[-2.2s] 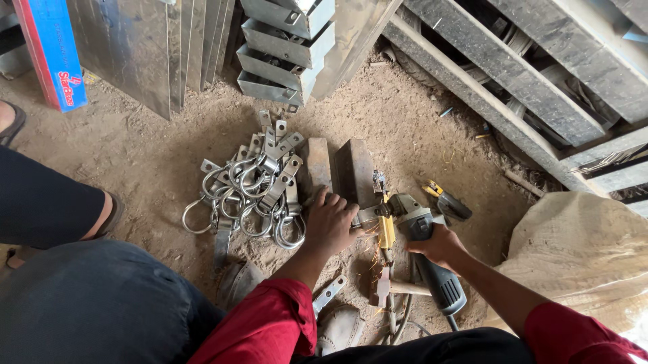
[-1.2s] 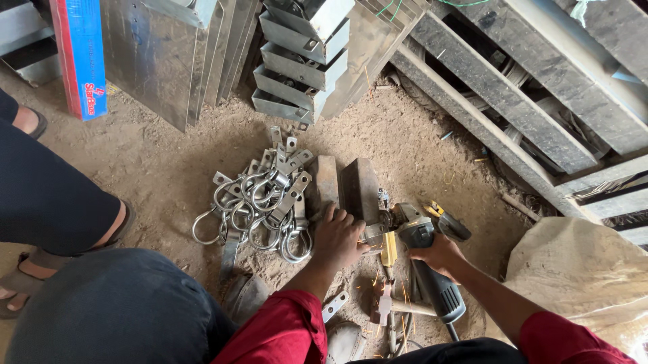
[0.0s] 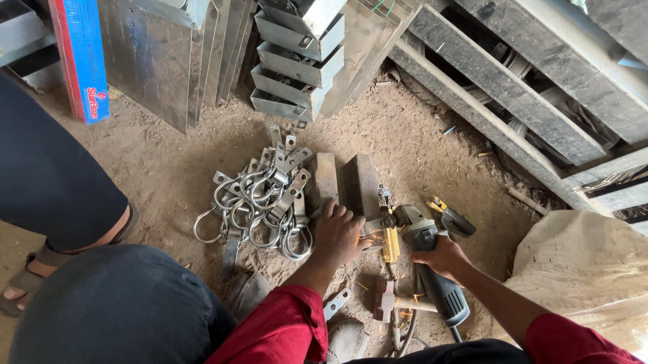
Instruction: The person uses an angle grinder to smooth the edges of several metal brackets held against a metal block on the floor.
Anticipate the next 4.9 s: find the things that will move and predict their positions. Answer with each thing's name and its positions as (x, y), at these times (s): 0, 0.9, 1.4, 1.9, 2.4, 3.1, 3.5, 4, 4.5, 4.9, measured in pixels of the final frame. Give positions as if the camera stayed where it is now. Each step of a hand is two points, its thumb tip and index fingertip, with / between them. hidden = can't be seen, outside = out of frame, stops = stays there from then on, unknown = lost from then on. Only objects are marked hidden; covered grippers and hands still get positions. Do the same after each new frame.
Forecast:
angle grinder: (433, 264) (435, 270) (435, 268) (436, 269) (435, 268) (432, 263) (430, 259) (431, 258) (429, 266) (460, 252)
right hand: (411, 259)/(428, 245) (412, 264)/(429, 254) (411, 263)/(429, 253) (411, 264)/(427, 254) (411, 262)/(427, 256) (409, 258)/(426, 246) (407, 253)/(425, 242) (409, 252)/(424, 240) (408, 262)/(423, 251) (442, 245)/(452, 241)

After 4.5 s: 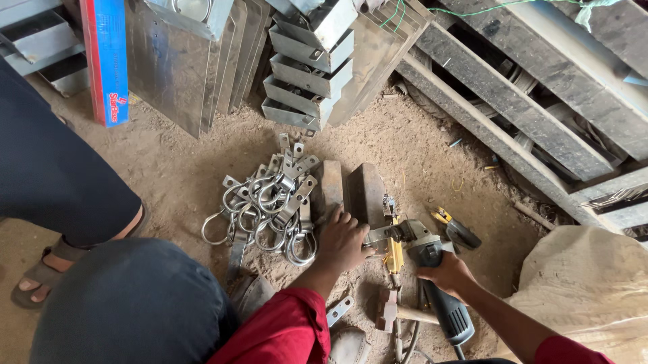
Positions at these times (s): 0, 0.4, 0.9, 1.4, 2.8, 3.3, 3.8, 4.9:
angle grinder: (437, 279) (469, 265) (534, 224) (523, 254) (518, 260) (493, 267) (446, 263) (440, 268)
metal bracket with ring: (372, 237) (375, 226) (308, 164) (309, 176) (299, 195) stops
metal bracket with ring: (333, 315) (333, 315) (333, 315) (333, 315) (356, 312) (371, 222) stops
left hand: (373, 252)/(363, 228) (373, 245)/(365, 222) (315, 182)/(297, 158) (311, 195)/(298, 166) (353, 308)/(347, 299) (371, 222)/(365, 212) (371, 236)/(365, 212) (375, 232)/(360, 219)
right hand: (416, 275)/(431, 264) (451, 258)/(461, 254) (522, 211)/(528, 213) (506, 240)/(517, 240) (499, 246)/(511, 245) (475, 253)/(489, 247) (425, 256)/(437, 246) (417, 262)/(432, 253)

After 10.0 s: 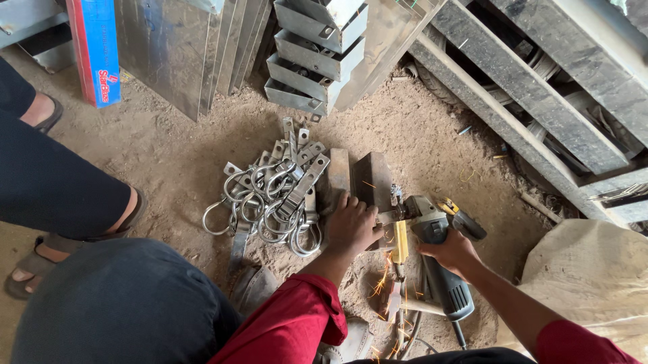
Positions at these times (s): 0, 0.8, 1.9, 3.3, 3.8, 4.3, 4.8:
angle grinder: (440, 257) (441, 264) (443, 267) (438, 254) (438, 256) (451, 247) (445, 258)
left hand: (384, 232)/(368, 212) (381, 228)/(367, 213) (383, 228)/(368, 212) (383, 233)/(369, 212) (382, 230)/(368, 212) (372, 218)/(369, 206) (367, 232)/(366, 212)
right hand: (418, 250)/(438, 241) (419, 258)/(437, 251) (421, 260)/(437, 255) (417, 248)/(438, 238) (417, 250)/(435, 237) (436, 236)/(443, 234) (427, 251)/(437, 244)

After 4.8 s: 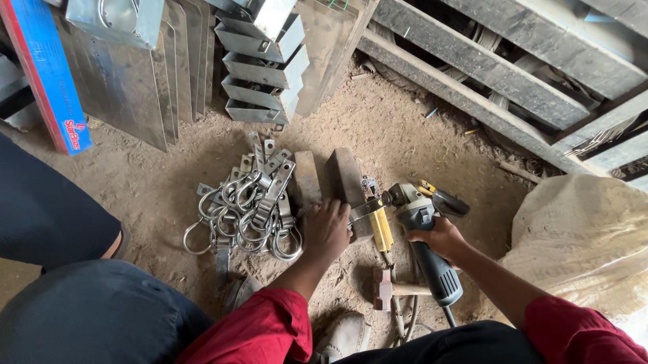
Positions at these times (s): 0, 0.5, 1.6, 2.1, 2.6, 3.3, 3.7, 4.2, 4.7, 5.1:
left hand: (347, 229)/(342, 210) (356, 228)/(342, 215) (354, 233)/(346, 207) (356, 233)/(346, 206) (356, 232)/(347, 206) (360, 228)/(345, 214) (357, 228)/(344, 215) stops

